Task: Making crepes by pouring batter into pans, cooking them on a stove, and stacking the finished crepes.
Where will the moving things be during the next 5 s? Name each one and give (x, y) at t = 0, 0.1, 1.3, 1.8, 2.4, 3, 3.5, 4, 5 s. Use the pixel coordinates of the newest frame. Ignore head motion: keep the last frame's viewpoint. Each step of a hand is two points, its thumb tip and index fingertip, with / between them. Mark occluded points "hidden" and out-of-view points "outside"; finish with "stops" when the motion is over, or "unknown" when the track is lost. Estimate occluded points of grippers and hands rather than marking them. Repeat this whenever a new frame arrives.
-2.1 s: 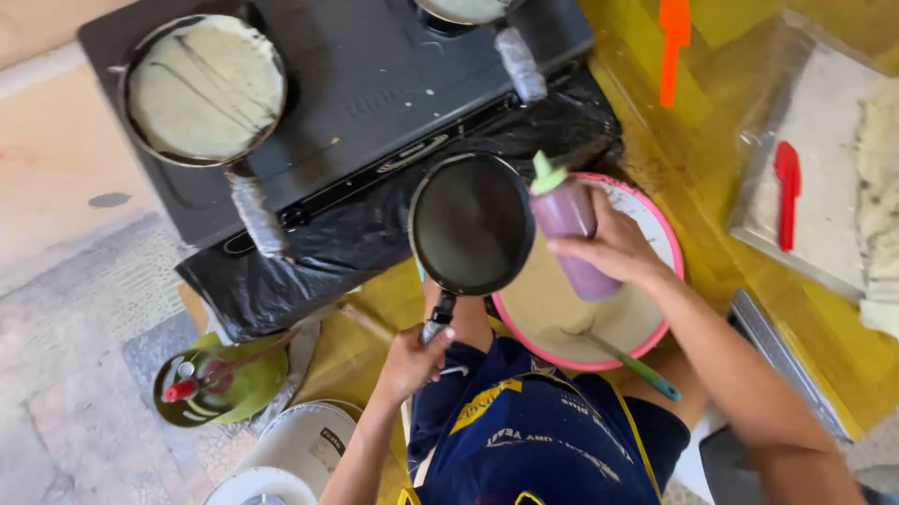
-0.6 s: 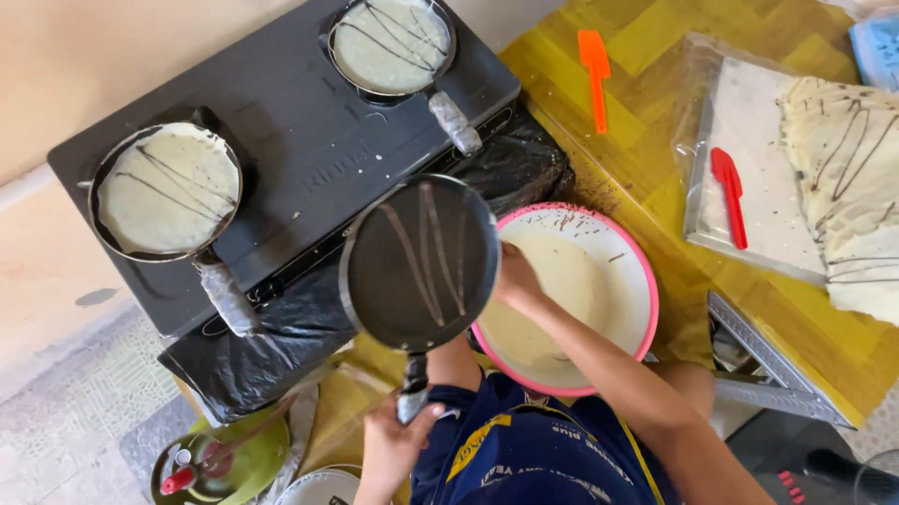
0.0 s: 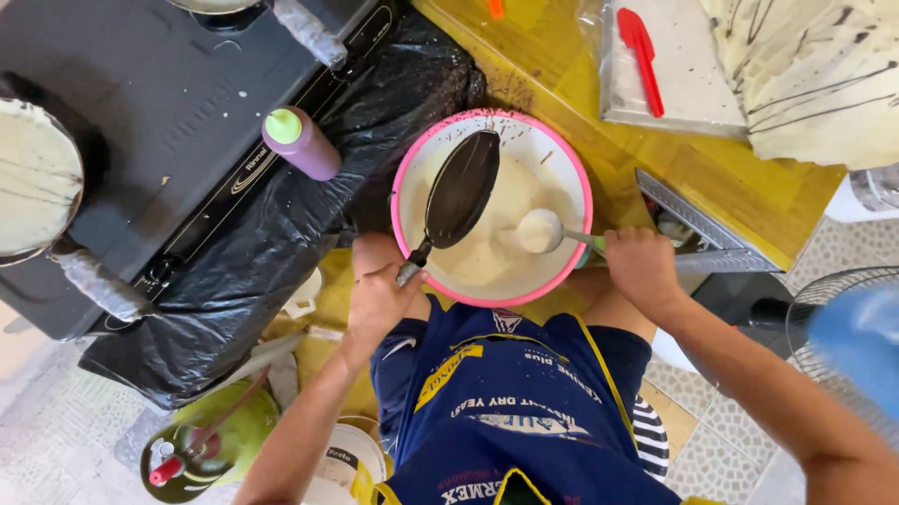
small black frying pan with wrapped handle: (462, 189) (470, 184) (448, 128) (517, 184) (523, 172) (513, 196) (509, 164) (471, 143) (13, 181)
small black frying pan with wrapped handle: (28, 180) (28, 180) (28, 180) (28, 180) (28, 180) (28, 180) (28, 180) (30, 174) (653, 65)
metal ladle with green handle: (569, 236) (585, 230) (528, 153) (576, 168) (613, 156) (544, 267) (533, 273) (543, 275) (566, 279)
left hand: (425, 274)/(398, 283) (422, 267)/(396, 269) (459, 242)/(466, 256) (488, 238)/(475, 262) (479, 262)/(474, 281) (429, 261)/(424, 268) (446, 259)/(426, 263) (406, 276)/(415, 284) outside/(84, 239)
right hand: (621, 251)/(620, 251) (647, 253)/(656, 249) (626, 218)/(607, 189) (622, 234)/(631, 200) (654, 231)/(669, 202) (569, 285)/(574, 281) (554, 296)/(569, 255) (74, 250)/(100, 271) (672, 205)/(651, 174)

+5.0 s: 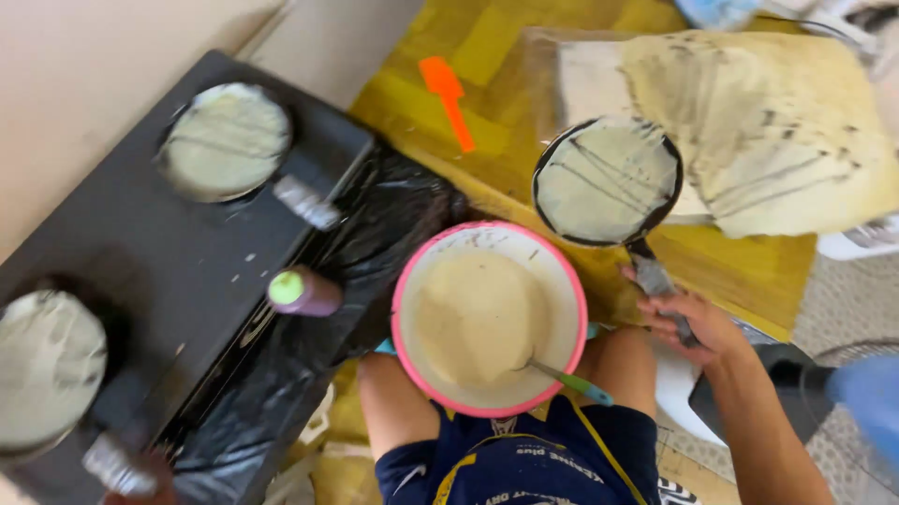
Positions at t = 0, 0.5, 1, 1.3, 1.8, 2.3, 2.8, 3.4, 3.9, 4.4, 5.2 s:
small black frying pan with wrapped handle: (607, 181) (717, 87) (714, 42) (506, 69) (110, 458) (386, 335) (534, 325) (178, 380) (337, 338) (452, 302) (429, 277)
purple squeeze bottle with green cap: (305, 292) (305, 292) (305, 292) (305, 292) (305, 292) (485, 347) (620, 332) (366, 287) (297, 301) stops
metal ladle with green handle: (559, 376) (559, 376) (559, 376) (559, 376) (559, 376) (559, 376) (559, 376) (559, 376) (564, 358) (571, 338) (523, 296)
right hand: (653, 304)/(628, 273) (736, 190)/(759, 147) (744, 162)/(772, 109) (561, 202)/(538, 223) (320, 327)/(356, 259) (442, 382)/(457, 313) (596, 344)/(613, 317) (354, 314)/(364, 251) (522, 363)/(525, 337) (640, 338)/(641, 340) (607, 321)/(591, 300)

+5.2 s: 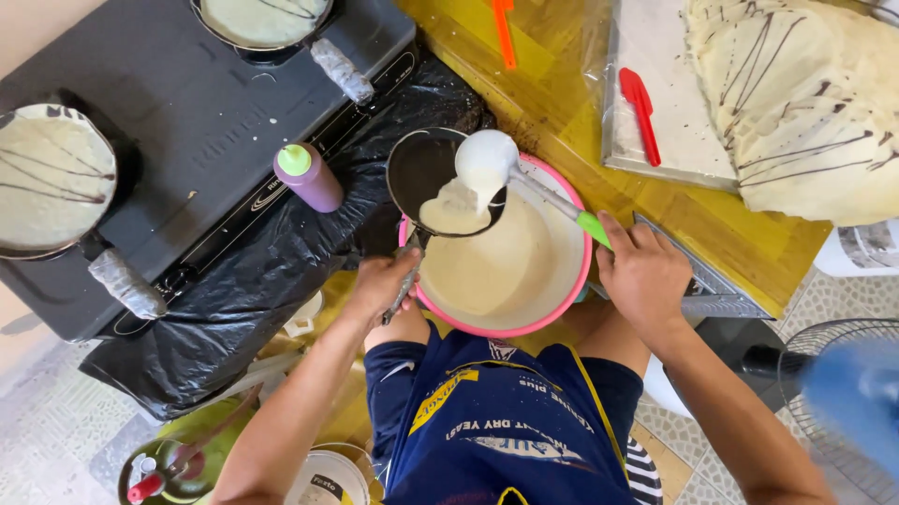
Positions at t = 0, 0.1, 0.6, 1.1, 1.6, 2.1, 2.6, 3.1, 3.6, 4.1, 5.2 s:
small black frying pan with wrapped handle: (442, 182) (438, 183) (477, 150) (543, 214) (488, 207) (497, 233) (500, 223) (504, 216) (499, 208) (453, 175) (252, 20)
small black frying pan with wrapped handle: (263, 17) (263, 17) (263, 17) (263, 17) (263, 17) (263, 17) (263, 17) (263, 17) (263, 17) outside (809, 35)
metal ladle with green handle: (541, 192) (540, 181) (530, 209) (573, 207) (593, 236) (546, 301) (537, 304) (549, 314) stops
left hand: (417, 251)/(418, 280) (413, 255)/(417, 282) (471, 252)/(481, 275) (494, 284)/(481, 305) (453, 286)/(433, 299) (431, 295)/(407, 285) (429, 290)/(416, 289) (446, 283)/(427, 294) (457, 298)/(436, 303) (438, 251)/(436, 278) (413, 230)/(456, 252)
right hand: (612, 245)/(603, 219) (606, 234)/(599, 209) (608, 266)/(597, 240) (612, 267)/(623, 241) (640, 295)/(649, 271) (571, 320)/(570, 318) (561, 321)/(560, 314) (553, 293)/(560, 269) (447, 233)/(448, 215) (310, 50)/(310, 67) (773, 174)/(819, 137)

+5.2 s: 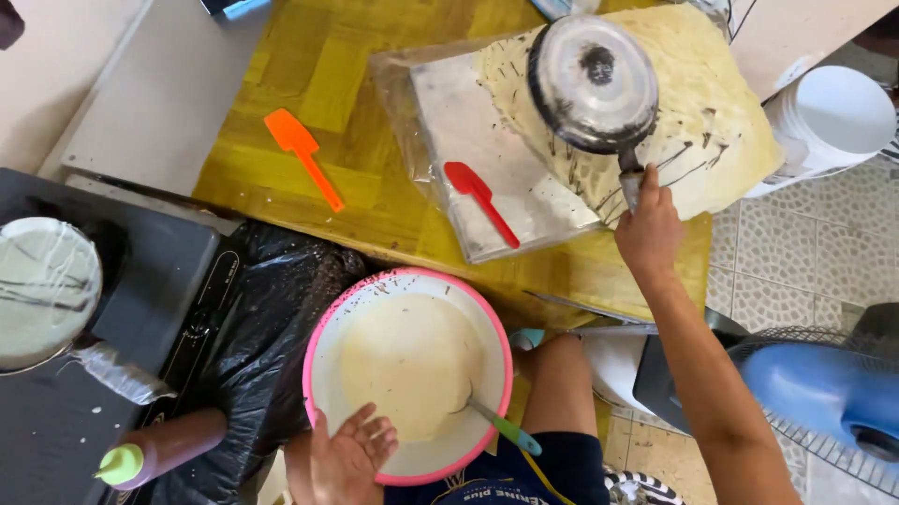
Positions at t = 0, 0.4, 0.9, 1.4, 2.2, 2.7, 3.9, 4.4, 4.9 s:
small black frying pan with wrapped handle: (594, 83) (588, 97) (414, 99) outside (442, 411) (411, 398) (360, 397) (360, 368) (309, 380)
purple squeeze bottle with green cap: (166, 447) (166, 447) (166, 447) (166, 447) (514, 377) (529, 408) (187, 432) stops
metal ladle with green handle: (494, 418) (494, 418) (494, 418) (494, 418) (494, 418) (494, 418) (482, 385) (475, 389) (397, 362)
left hand: (317, 414)/(374, 409) (331, 458)/(366, 449) (401, 407)/(386, 374) outside (431, 504)/outside (405, 504)/outside (355, 504)/outside (349, 460)/(338, 464) (311, 464)/(327, 474)
right hand: (632, 209)/(654, 165) (651, 196)/(655, 155) (481, 235)/(489, 209) outside/(174, 419) (498, 404)/(501, 348) (485, 421)/(513, 360) (528, 384)/(528, 381) (553, 412)/(540, 385) (499, 391)/(471, 375)

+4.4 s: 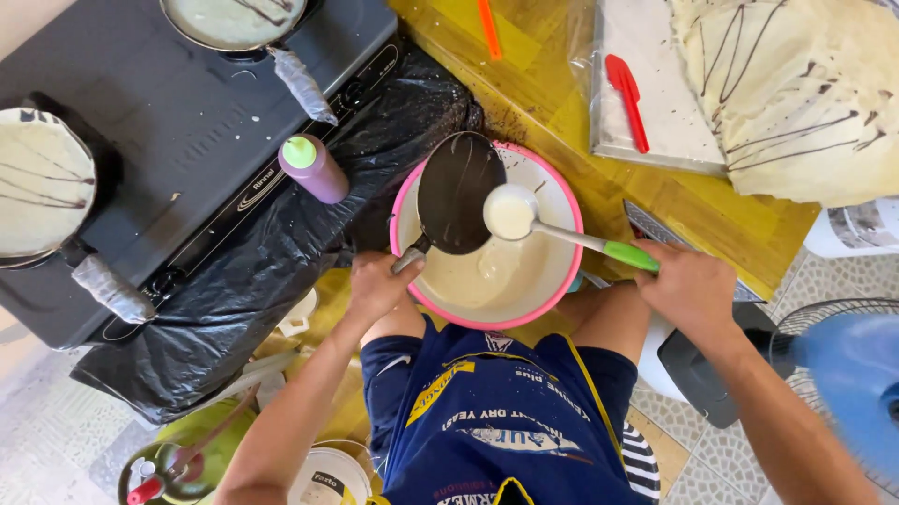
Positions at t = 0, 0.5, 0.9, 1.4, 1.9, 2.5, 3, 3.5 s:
small black frying pan with wrapped handle: (461, 192) (430, 168) (448, 155) (516, 210) (531, 189) (520, 213) (486, 213) (429, 211)
metal ladle with green handle: (569, 236) (530, 168) (521, 171) (561, 196) (604, 197) (543, 281) (527, 290) hidden
left hand: (423, 263)/(403, 270) (407, 237)/(408, 258) (446, 263)/(456, 274) (478, 251)/(468, 274) (465, 280)/(462, 291) (426, 284)/(417, 265) (425, 288)/(422, 284) (346, 300)/(330, 281)
right hand: (640, 270)/(635, 247) (607, 227)/(598, 197) (606, 232)/(594, 204) (611, 263)/(618, 230) (657, 273)/(667, 244) (579, 312)/(572, 291) (553, 304)/(556, 297) (305, 301)/(299, 279)

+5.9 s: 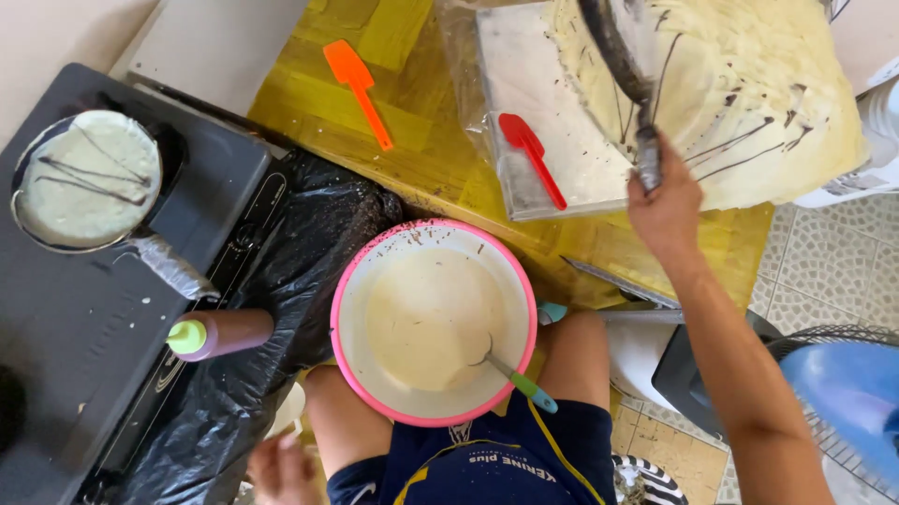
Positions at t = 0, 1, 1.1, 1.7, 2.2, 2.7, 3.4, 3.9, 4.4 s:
small black frying pan with wrapped handle: (612, 45) (214, 416) (274, 382) (457, 346) (235, 341) (170, 389) (423, 297) (407, 309) (398, 313)
purple squeeze bottle with green cap: (222, 332) (265, 346) (344, 370) (539, 360) (379, 305) (310, 315) (226, 328) stops
metal ladle with green handle: (511, 375) (511, 375) (511, 375) (511, 375) (511, 375) (511, 375) (511, 375) (507, 370) (517, 350)
left hand: (323, 427)/(315, 412) outside outside (429, 458)/(430, 472) (303, 487)/(300, 503) outside (410, 431)/(406, 446) (398, 440)/(389, 458) (368, 429)/(341, 443)
right hand: (629, 181)/(652, 146) (251, 371)/(262, 307) (317, 399)/(336, 329) (511, 399)/(531, 354) (358, 329)/(380, 270) (261, 322)/(256, 285) outside/(684, 495) (539, 382)/(538, 353) (579, 364)/(587, 355)

